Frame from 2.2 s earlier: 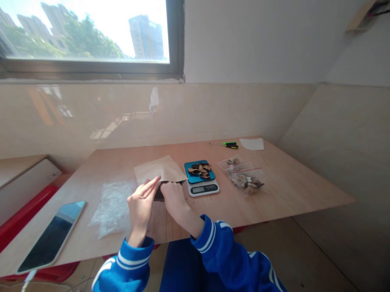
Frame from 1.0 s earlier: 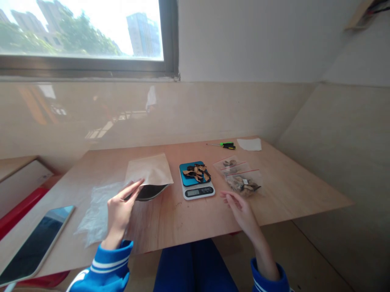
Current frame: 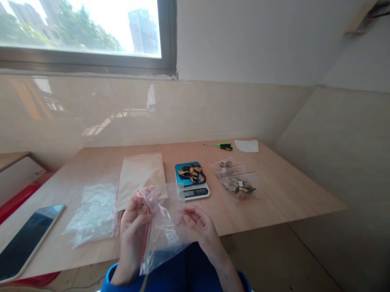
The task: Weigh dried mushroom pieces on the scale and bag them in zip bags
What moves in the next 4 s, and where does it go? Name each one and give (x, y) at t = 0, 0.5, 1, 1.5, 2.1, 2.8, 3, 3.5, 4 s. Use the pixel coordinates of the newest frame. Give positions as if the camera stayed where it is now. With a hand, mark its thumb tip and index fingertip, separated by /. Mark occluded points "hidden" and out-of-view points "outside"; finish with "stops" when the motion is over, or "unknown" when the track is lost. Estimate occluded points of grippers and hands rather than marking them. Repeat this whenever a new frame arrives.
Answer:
clear zip bag with red seal: (161, 227) (179, 215) (176, 199) (165, 209) (166, 215) (154, 218) (155, 222) (162, 228) (164, 228)
thin dark mushroom slice: hidden hidden hidden hidden hidden (204, 165) (211, 193) (213, 205) (213, 205)
left hand: (151, 211)/(150, 194) (160, 210)/(166, 205) (166, 226)/(171, 210) (171, 229)/(170, 211) (146, 222)/(147, 219) (136, 225)/(136, 221) (138, 224)/(136, 223) (142, 226)/(138, 234) (145, 221)/(144, 224)
right hand: (184, 215)/(179, 212) (188, 213)/(185, 212) (172, 222)/(171, 210) (175, 222)/(171, 221) (200, 165)/(195, 165) (209, 168)/(209, 169) (216, 195)/(216, 197) (228, 222)/(222, 216) (221, 217)/(215, 208)

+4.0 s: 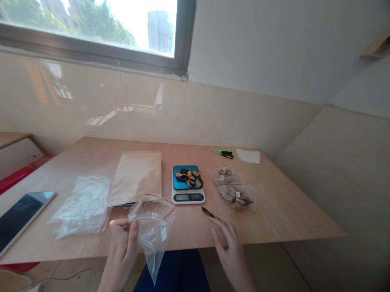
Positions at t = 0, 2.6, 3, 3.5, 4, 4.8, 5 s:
clear zip bag with red seal: (153, 231) (160, 206) (161, 207) (172, 198) (170, 231) (181, 234) (179, 237)
pile of dried mushroom slices: (190, 178) (182, 172) (158, 199) (169, 206) (164, 241) (178, 251) (176, 254)
left hand: (134, 222)/(133, 224) (153, 204)/(143, 192) (152, 196)/(143, 186) (159, 211)/(160, 199) (154, 207)/(156, 206) (154, 215)/(157, 216) (150, 216)/(155, 214)
right hand: (214, 226)/(208, 216) (180, 175)/(179, 168) (165, 186)/(157, 162) (181, 203)/(184, 186) (195, 223)/(194, 221) (216, 213)/(207, 215) (213, 220)/(204, 216)

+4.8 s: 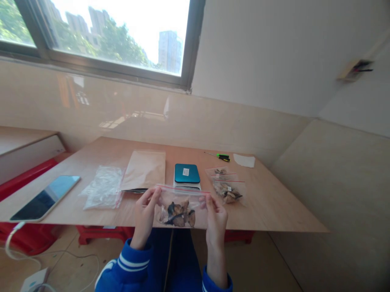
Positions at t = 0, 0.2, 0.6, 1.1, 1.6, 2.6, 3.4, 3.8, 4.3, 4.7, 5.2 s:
left hand: (160, 190)/(162, 194) (157, 191)/(160, 193) (159, 192)/(158, 191) (153, 197)/(152, 198) (159, 192)/(159, 193) (153, 192)/(152, 194) (160, 195)/(159, 195) (165, 197)/(166, 196) stops
right hand: (207, 194)/(201, 198) (204, 198)/(199, 198) (207, 196)/(204, 193) (208, 196)/(205, 194) (211, 196)/(208, 193) (200, 198)/(197, 192) (199, 198)/(197, 198) (195, 199)/(194, 194) (193, 199)/(191, 202) (195, 199)/(191, 200) (198, 199)/(193, 202)

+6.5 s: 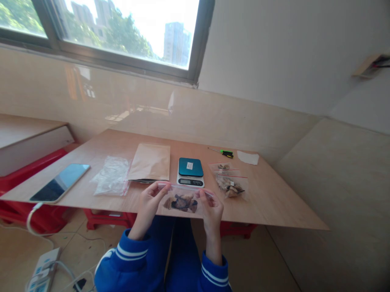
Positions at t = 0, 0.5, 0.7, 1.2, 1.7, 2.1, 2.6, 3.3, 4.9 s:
left hand: (170, 185)/(170, 186) (175, 190)/(175, 183) (175, 189)/(175, 188) (175, 189)/(175, 188) (175, 194)/(176, 190) (177, 194)/(176, 195) (181, 197)/(179, 193) (180, 194)/(178, 194) (164, 184)/(178, 193)
right hand: (200, 191)/(198, 191) (196, 192)/(195, 188) (197, 191)/(194, 191) (196, 191)/(195, 192) (196, 194)/(191, 189) (191, 195)/(190, 195) (191, 195)/(189, 189) (185, 194)/(185, 194) unknown

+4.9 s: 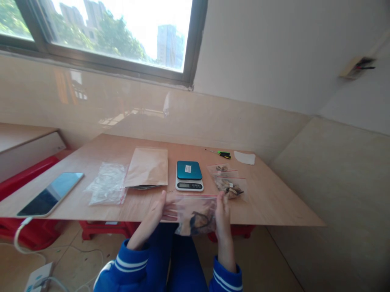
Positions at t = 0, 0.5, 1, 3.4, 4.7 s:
brown kraft paper pouch: (147, 168) (147, 168) (147, 168) (154, 163) (155, 162)
clear zip bag with red seal: hidden (238, 199) (234, 191) stops
pile of dried mushroom slices: hidden (238, 204) (233, 195) stops
left hand: (163, 191)/(178, 199) (151, 185)/(166, 196) (144, 184)/(158, 194) (152, 165)/(155, 162) (152, 160)/(156, 158)

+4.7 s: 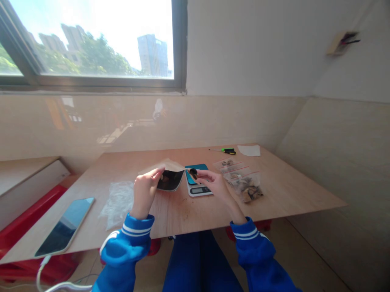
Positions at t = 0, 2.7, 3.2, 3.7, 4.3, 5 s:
left hand: (161, 172)/(165, 168) (163, 182)/(166, 179) (164, 182)/(166, 180) (164, 182)/(165, 179) (164, 176)/(163, 174) (160, 167)/(159, 165)
right hand: (196, 179)/(193, 173) (164, 194)/(160, 193) unknown

